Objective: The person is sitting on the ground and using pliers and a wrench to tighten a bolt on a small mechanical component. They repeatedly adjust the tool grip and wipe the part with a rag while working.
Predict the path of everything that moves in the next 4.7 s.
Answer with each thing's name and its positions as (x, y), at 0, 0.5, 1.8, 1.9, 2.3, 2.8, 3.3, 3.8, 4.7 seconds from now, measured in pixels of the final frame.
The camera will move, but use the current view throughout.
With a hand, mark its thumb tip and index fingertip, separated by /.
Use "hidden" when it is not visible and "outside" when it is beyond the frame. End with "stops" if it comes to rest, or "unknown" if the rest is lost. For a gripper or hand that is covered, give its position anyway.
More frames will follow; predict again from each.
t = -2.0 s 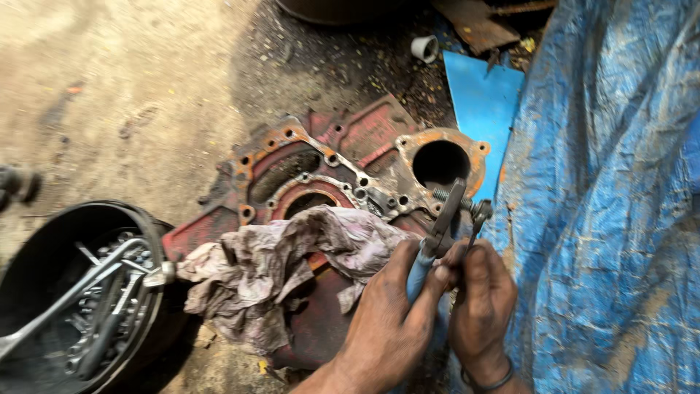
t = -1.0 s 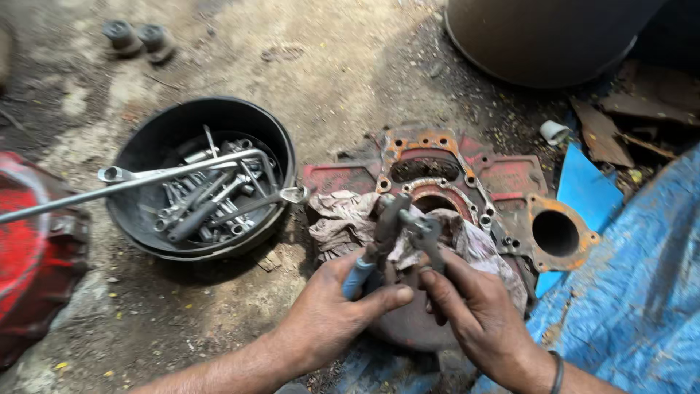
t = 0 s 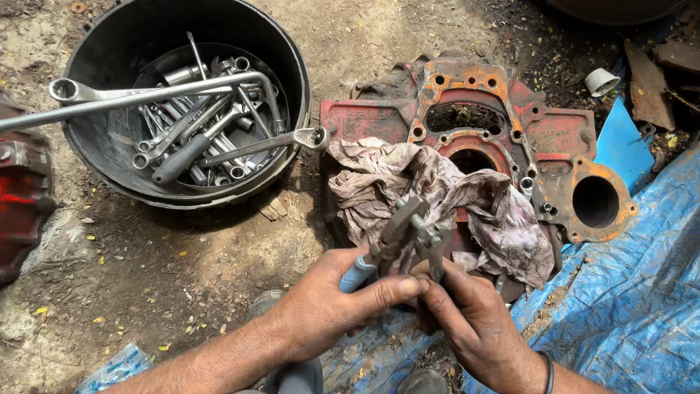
blue-handled pliers: (381, 247) (384, 265) (344, 257) (346, 252) (342, 251) (314, 255) (253, 309) (259, 317) (241, 320)
steel open-end wrench: (435, 260) (465, 265) (443, 232) (452, 219) (378, 285) (371, 310) (354, 297) (324, 220) (268, 257)
threaded bolt with nuts: (419, 224) (425, 246) (379, 235) (378, 233) (372, 230) (336, 233) (272, 287) (280, 298) (246, 296)
left hand: (410, 291)/(398, 303) (409, 304)/(412, 289) (363, 274)/(365, 260) (353, 273)/(348, 269) (349, 263)/(336, 257) (323, 267)/(309, 269) (269, 315)/(237, 322) (277, 318)/(240, 324) (253, 324)/(236, 345)
right hand: (424, 289)/(412, 283) (451, 276)/(445, 255) (466, 232)/(457, 222) (512, 218)/(494, 209) (374, 393)/(358, 360) (393, 391)/(351, 356) (359, 310)/(351, 288) (317, 229)/(319, 212) (260, 226)/(265, 230)

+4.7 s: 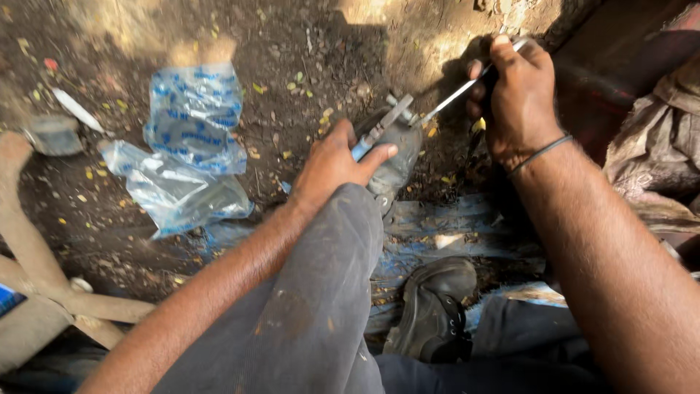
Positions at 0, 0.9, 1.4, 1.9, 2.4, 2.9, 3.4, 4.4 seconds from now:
blue-handled pliers: (377, 131) (377, 136) (343, 133) (335, 162) (323, 174) (320, 183) (302, 189) (321, 213)
steel open-end wrench: (465, 88) (386, 204) (542, 143) (535, 178) (485, 202) (488, 188) (476, 205) (516, 226)
threaded bolt with nuts: (402, 111) (401, 114) (370, 101) (390, 123) (368, 141) (371, 154) (356, 164) (377, 197)
left hand: (391, 151)/(352, 148) (392, 157)/(352, 148) (361, 160)/(355, 159) (356, 193)/(345, 157) (332, 204)/(310, 173) (300, 216)/(270, 158) (290, 221)/(264, 158) (311, 238)/(292, 125)
right hand: (500, 37)/(496, 47) (393, 282)/(379, 264) (558, 141)/(567, 125) (465, 161)/(483, 144) (395, 174)/(425, 152) (421, 162)/(421, 144) (412, 189)/(384, 169) (406, 221)/(432, 173)

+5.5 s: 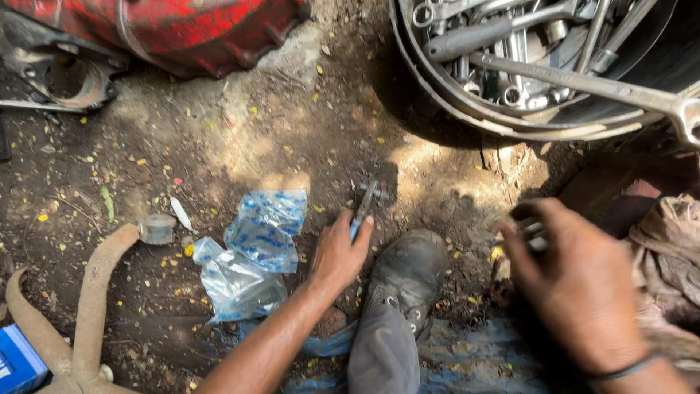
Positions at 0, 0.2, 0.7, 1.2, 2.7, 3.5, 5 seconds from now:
blue-handled pliers: (361, 212) (369, 207) (369, 213) (369, 197) (377, 201) (383, 211) (379, 211)
steel open-end wrench: (529, 232) (586, 227) (566, 225) (564, 217) (567, 217) (578, 217) (580, 225)
threaded bolt with nuts: (373, 190) (379, 187) (374, 193) (375, 185) (380, 192) (388, 188) (381, 187)
left hand: (370, 218)/(354, 219) (375, 216)/(358, 216) (375, 220)/(356, 219) (373, 213)/(343, 199) (379, 229)/(373, 231) (390, 230)/(374, 235) (386, 232)/(376, 243)
right hand: (495, 231)/(523, 217) (553, 221)/(591, 222) (550, 209)/(589, 231) (550, 209)/(589, 231) (559, 212)/(587, 226) (577, 221)/(594, 231) (576, 222)/(596, 234)

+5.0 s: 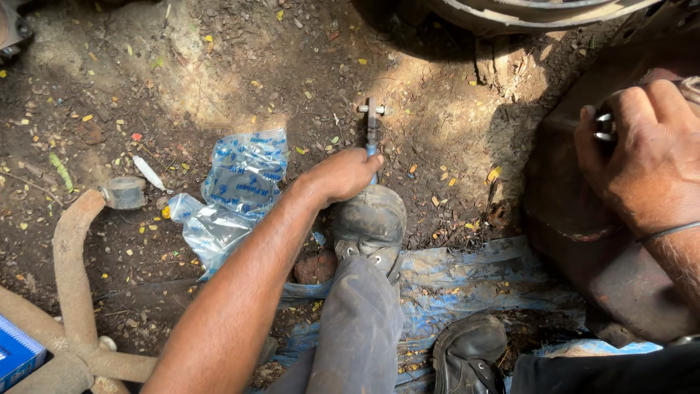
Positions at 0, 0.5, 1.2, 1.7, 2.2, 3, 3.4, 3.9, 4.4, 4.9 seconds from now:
blue-handled pliers: (372, 137) (370, 132) (373, 121) (360, 130) (360, 128) (356, 128) (359, 125) stops
steel open-end wrench: (604, 127) (609, 128) (563, 65) (562, 76) (539, 75) (374, 59) (369, 87) (377, 153) (367, 70) (360, 138)
threaded bolt with nuts: (372, 109) (372, 105) (374, 97) (360, 101) (360, 106) (353, 106) (358, 103) stops
left hand: (380, 160)/(370, 173) (379, 156)/(364, 169) (390, 149)/(378, 166) (368, 148)/(359, 161) (367, 150)/(358, 165) (366, 154)/(361, 167) (367, 153)/(363, 171) (365, 148)/(361, 165) (366, 152)/(361, 166) (364, 152)/(360, 172)
right hand: (598, 124)/(621, 136) (601, 125)/(618, 133) (547, 93)/(573, 91) (566, 85)/(591, 92) (534, 80)/(561, 79) (369, 18)/(376, 44) (346, 93)/(358, 97) (392, 182)/(377, 176) (379, 22)/(373, 39) (364, 156)/(355, 147)

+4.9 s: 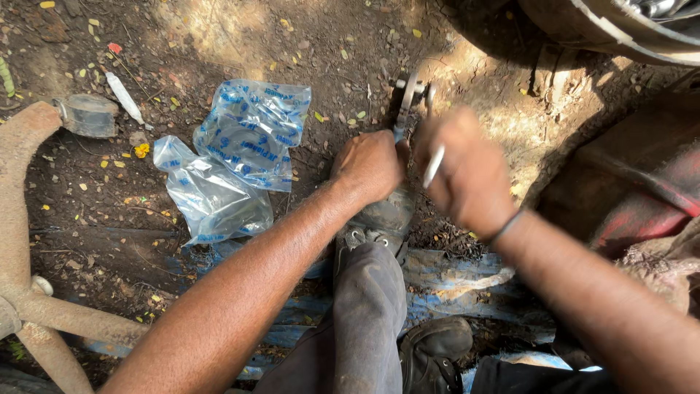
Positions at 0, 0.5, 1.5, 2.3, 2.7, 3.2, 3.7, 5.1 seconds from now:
blue-handled pliers: (402, 112) (403, 119) (408, 118) (410, 117) (413, 118) (395, 134) (390, 111) (542, 174)
steel open-end wrench: (432, 137) (482, 82) (432, 142) (473, 56) (442, 163) (591, 170) hidden outside
threaded bolt with nuts: (412, 86) (414, 94) (418, 94) (420, 92) (424, 92) (410, 104) (408, 80) (579, 172)
left hand: (403, 147)/(388, 166) (405, 152)/(390, 161) (406, 146)/(392, 156) (407, 151)/(393, 162) (413, 148)/(396, 158) (410, 168)/(371, 156) (398, 149)/(349, 132) (549, 201)/(529, 182)
right hand: (427, 158)/(423, 145) (515, 60)/(491, 68) (430, 186)/(418, 166) (490, 43)/(489, 38) (443, 210)/(429, 185) (591, 162)/(590, 157) outside outside

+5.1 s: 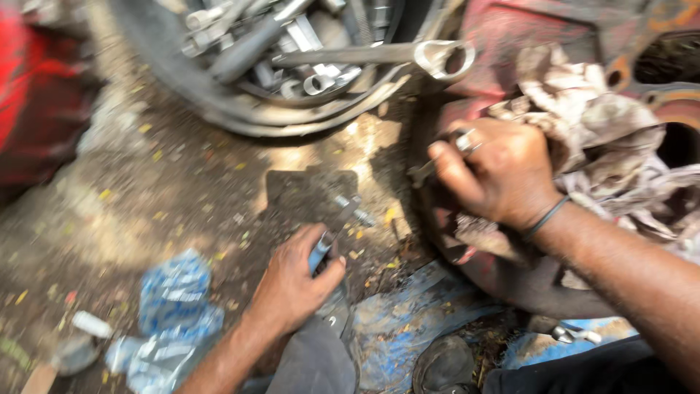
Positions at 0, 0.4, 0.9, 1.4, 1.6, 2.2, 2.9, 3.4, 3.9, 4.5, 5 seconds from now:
blue-handled pliers: (326, 239) (371, 192) (383, 175) (426, 208) (435, 203) (431, 213) (445, 200) (454, 192) stops
steel open-end wrench: (446, 155) (454, 159) (489, 160) outside outside (692, 305) (565, 302) (523, 271) (509, 250) (553, 270) (547, 275)
threaded bolt with nuts: (354, 210) (394, 176) (409, 160) (456, 187) (469, 181) (466, 194) (478, 182) (487, 169) (486, 170) stops
dirty rag: (596, 142) (596, 142) (596, 142) (634, 212) (675, 234) (691, 240) outside stops
left hand: (342, 256)/(326, 248) (397, 215)/(378, 215) (413, 209)/(389, 205) (439, 237)/(421, 242) (443, 232)/(420, 237) (437, 245)/(410, 247) (449, 229)/(418, 231) (456, 228)/(432, 228) (456, 235)/(436, 232) (457, 234)/(435, 230) (457, 235)/(439, 227)
right hand: (437, 148)/(454, 149) (444, 160)/(461, 151) (471, 154)/(495, 152) outside outside (697, 333)/(696, 303) (544, 345)/(557, 302) (488, 308)/(491, 293) (481, 300)/(504, 280) (495, 308)/(530, 287) (509, 308)/(533, 289)

